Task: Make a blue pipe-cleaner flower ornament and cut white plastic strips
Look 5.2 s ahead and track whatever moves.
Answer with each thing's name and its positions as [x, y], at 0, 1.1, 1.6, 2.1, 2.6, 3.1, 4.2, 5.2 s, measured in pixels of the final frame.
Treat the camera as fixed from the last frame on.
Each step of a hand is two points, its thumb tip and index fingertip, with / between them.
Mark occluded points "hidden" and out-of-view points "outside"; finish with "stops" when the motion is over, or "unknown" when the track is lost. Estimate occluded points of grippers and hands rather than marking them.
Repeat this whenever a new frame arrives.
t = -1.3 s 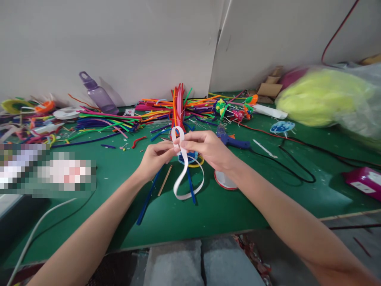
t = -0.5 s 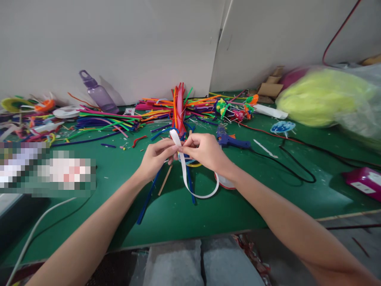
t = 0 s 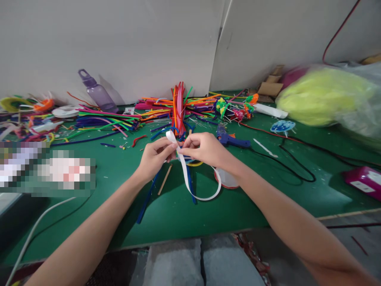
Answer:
long white plastic strip: [195, 196] [195, 194] [194, 197] [194, 201] [195, 200] [195, 199] [195, 200] [194, 205]
left hand: [178, 145]/[179, 152] [181, 148]/[175, 155] [185, 152]/[177, 160] [188, 156]/[179, 162] [190, 159]/[187, 162] [190, 157]/[184, 163] [187, 153]/[186, 159] [189, 158]/[185, 165]
right hand: [178, 151]/[185, 153] [183, 127]/[186, 145] [179, 139]/[187, 148] [181, 134]/[183, 145] [182, 134]/[184, 145] [179, 138]/[189, 150] [178, 137]/[193, 152] [191, 123]/[196, 136]

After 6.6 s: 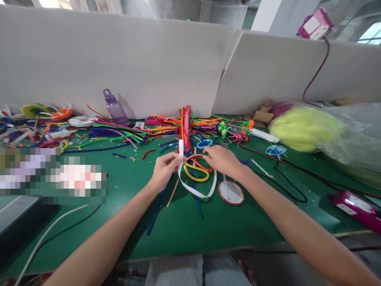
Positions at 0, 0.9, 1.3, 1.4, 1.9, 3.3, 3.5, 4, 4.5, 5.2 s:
long white plastic strip: [196, 193] [172, 221] [173, 219] [173, 220] [173, 218] [181, 225] stops
red and yellow handled scissors: [188, 162] [189, 163] [190, 160] [194, 154] [222, 137] [211, 145] [209, 146] [208, 146] [203, 150] [206, 149]
left hand: [185, 156]/[186, 161] [187, 159]/[186, 165] [190, 160]/[188, 167] [189, 161]/[188, 166] [190, 161]/[188, 168] [200, 169]/[201, 179] [200, 170]/[200, 178] [201, 171]/[198, 178] stops
right hand: [205, 155]/[204, 154] [194, 164]/[196, 161] [194, 163]/[195, 154] [198, 157]/[201, 150] [225, 147]/[218, 141] [203, 158]/[207, 139] [203, 159]/[205, 140] [202, 160]/[203, 144] [200, 165]/[200, 149] [200, 162]/[202, 147]

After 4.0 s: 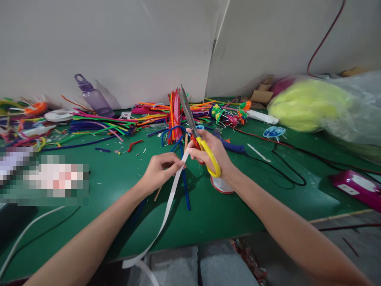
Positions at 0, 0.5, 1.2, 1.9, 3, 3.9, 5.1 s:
long white plastic strip: [163, 226] [164, 225] [165, 226] [167, 227] [167, 229] [170, 230] [173, 226]
red and yellow handled scissors: [195, 133] [190, 138] [194, 137] [197, 135] [200, 135] [198, 137] [220, 167]
left hand: [186, 162]/[185, 170] [186, 161]/[185, 168] [187, 162]/[184, 171] [189, 164]/[184, 173] [189, 166]/[184, 174] [189, 163]/[185, 171] [179, 157]/[176, 167]
right hand: [185, 150]/[188, 131] [184, 155]/[184, 137] [183, 152]/[187, 134] [185, 148]/[191, 133] [188, 148]/[190, 130] [184, 150]/[189, 133] [222, 181]/[218, 172]

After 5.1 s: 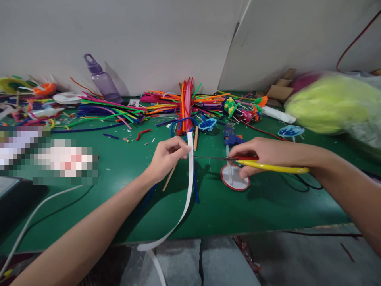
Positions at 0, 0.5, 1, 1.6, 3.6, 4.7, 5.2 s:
red and yellow handled scissors: [237, 160] [228, 158] [225, 158] [225, 158] [190, 151] stops
short folded white plastic strip: hidden hidden hidden hidden [179, 136] [192, 146] [189, 146]
left hand: [191, 148]/[188, 157] [192, 150]/[189, 156] [192, 149]/[189, 156] [192, 149]/[189, 156] [181, 140]/[179, 146] [195, 150]/[192, 158] [192, 145]/[193, 152]
right hand: [237, 176]/[230, 167] [229, 171]/[222, 164] [225, 170]/[222, 166] [226, 169]/[223, 170] unknown

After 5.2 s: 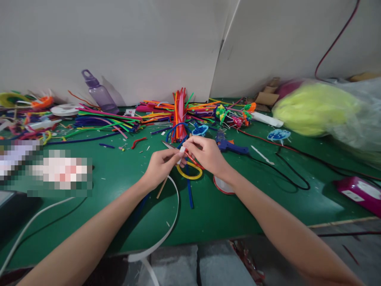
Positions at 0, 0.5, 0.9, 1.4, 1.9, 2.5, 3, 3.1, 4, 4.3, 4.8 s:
red and yellow handled scissors: [185, 159] [183, 155] [194, 137] [206, 134] [206, 136] [200, 138] [197, 140] [197, 140] [188, 148] [186, 152] [186, 153]
short folded white plastic strip: [181, 154] [169, 144] [172, 147] [171, 148] [167, 146] [170, 147] [167, 145] [167, 145] [181, 153] stops
left hand: [184, 153]/[186, 159] [173, 143]/[177, 146] [174, 145]/[178, 150] [174, 145]/[178, 151] [170, 144]/[175, 148] [172, 144]/[177, 150] [170, 143]/[175, 148] [172, 145]/[176, 150] [183, 154]/[187, 158] [185, 154]/[186, 161] [184, 154]/[188, 158]
right hand: [184, 144]/[185, 151] [185, 161]/[182, 151] [192, 149]/[194, 135] [207, 140]/[206, 125] [214, 139]/[208, 125] [207, 142]/[203, 128] [206, 145]/[202, 131] [206, 143]/[203, 131] [194, 156]/[190, 140] [192, 160]/[187, 141] [191, 161]/[187, 145]

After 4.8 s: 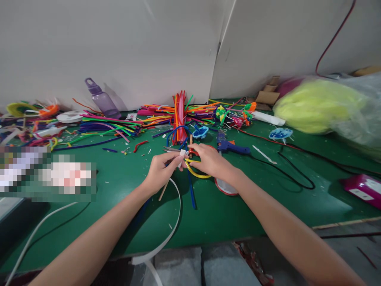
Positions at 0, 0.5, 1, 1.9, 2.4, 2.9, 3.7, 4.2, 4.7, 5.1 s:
red and yellow handled scissors: [187, 155] [194, 143] [207, 145] [204, 150] [204, 151] [204, 151] [191, 143] stops
short folded white plastic strip: [182, 156] [181, 155] [176, 152] [177, 150] [177, 151] [176, 151] [183, 159] [181, 156] [185, 161] [187, 164]
left hand: [184, 156]/[189, 160] [183, 155]/[187, 159] [179, 152]/[183, 155] [179, 152]/[182, 156] [178, 152]/[181, 157] [178, 151]/[181, 156] [187, 159]/[191, 162] [186, 155]/[185, 160] [184, 152]/[188, 160] [188, 159]/[188, 158]
right hand: [192, 163]/[187, 147] [196, 154]/[196, 139] [201, 158]/[205, 143] [200, 166]/[200, 150] [200, 167]/[201, 152] [200, 165]/[203, 153] [198, 154]/[192, 142] [188, 155]/[187, 139] [191, 155]/[189, 136] [191, 157]/[187, 138]

